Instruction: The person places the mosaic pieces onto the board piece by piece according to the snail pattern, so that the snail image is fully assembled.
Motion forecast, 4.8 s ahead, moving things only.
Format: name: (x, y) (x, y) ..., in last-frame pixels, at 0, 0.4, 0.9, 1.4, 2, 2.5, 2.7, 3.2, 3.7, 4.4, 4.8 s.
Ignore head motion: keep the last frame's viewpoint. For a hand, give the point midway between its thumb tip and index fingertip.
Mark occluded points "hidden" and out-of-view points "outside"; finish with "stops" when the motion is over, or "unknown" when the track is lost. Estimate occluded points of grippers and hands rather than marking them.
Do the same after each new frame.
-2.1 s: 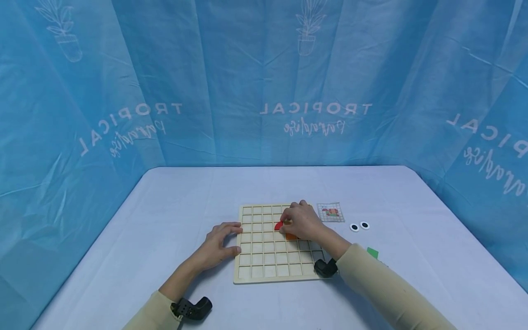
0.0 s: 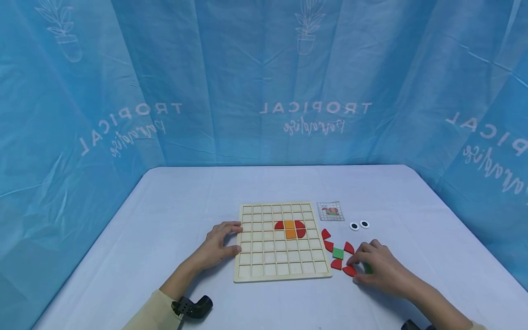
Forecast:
red quarter-circle tile: (349, 270) (349, 270) (312, 245) (283, 230) (280, 233) stops
right hand: (342, 274) (343, 271) (307, 248) (278, 233) (275, 234) (275, 234) (275, 233) (298, 229) (344, 243) (364, 253) (365, 252)

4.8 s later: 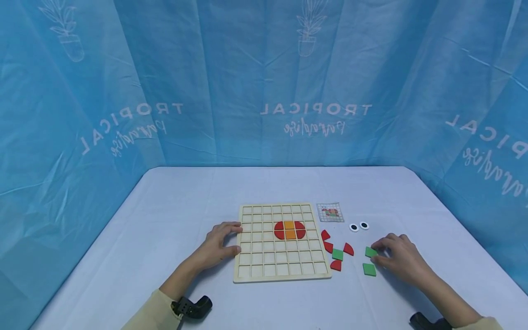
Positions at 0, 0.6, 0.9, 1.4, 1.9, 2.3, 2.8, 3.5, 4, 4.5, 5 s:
green square tile: (371, 252) (349, 244) (322, 240) (294, 241) (292, 244) stops
red quarter-circle tile: (348, 249) (348, 249) (348, 249) (348, 249) (348, 249) (348, 249) (348, 249) (348, 249) (348, 248) (348, 247) (328, 242)
right hand: (364, 253) (341, 245) (316, 240) (290, 242) (286, 244) (286, 245) (298, 236) (345, 244) (340, 249) (339, 248) (319, 243)

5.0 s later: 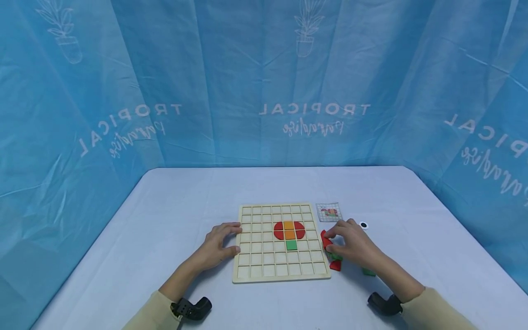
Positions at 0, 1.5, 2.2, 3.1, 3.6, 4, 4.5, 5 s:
red quarter-circle tile: (328, 242) (302, 244) stops
green square tile: (368, 271) (368, 271) (368, 271) (368, 269) (368, 268) (351, 256) (302, 244) (282, 245)
right hand: (318, 243) (294, 245) (331, 244) (359, 271) (358, 269) (343, 257) (296, 245) (275, 245)

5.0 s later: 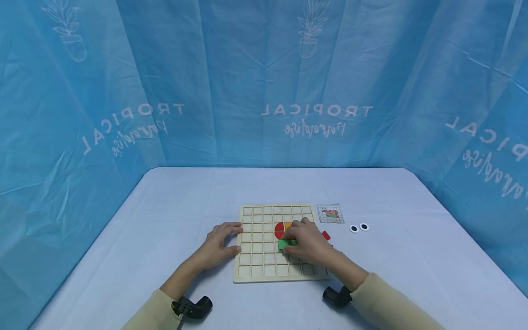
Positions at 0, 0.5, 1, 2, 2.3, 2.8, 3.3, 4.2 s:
red quarter-circle tile: (329, 247) (329, 247) (329, 247) (329, 247) (329, 247) (329, 247) (329, 248) (283, 242)
right hand: (276, 245) (273, 246) (273, 246) (320, 244) (326, 249) (324, 249) (326, 249) (280, 244)

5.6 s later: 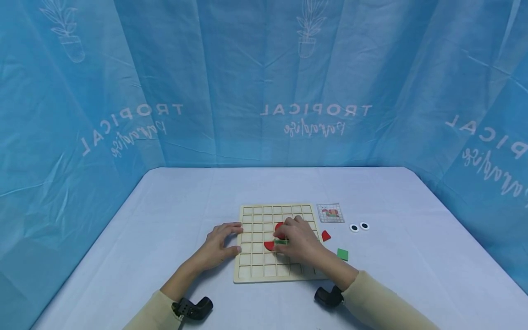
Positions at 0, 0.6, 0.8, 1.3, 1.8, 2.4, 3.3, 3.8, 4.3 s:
green square tile: (342, 255) (342, 254) (342, 254) (342, 254) (342, 254) (321, 244) (269, 235) stops
right hand: (269, 243) (318, 242) (328, 247) (335, 255) (336, 254) (315, 244) (263, 234) stops

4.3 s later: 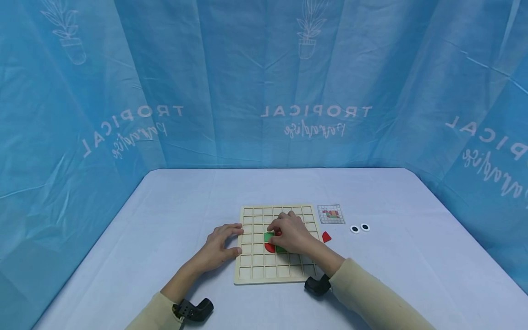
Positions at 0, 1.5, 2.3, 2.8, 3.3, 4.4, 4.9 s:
red quarter-circle tile: (338, 267) (338, 267) (338, 270) (327, 257) (285, 230) (269, 227) (268, 228)
right hand: (263, 235) (331, 263) (329, 270) (316, 257) (277, 228) (260, 225) (261, 223)

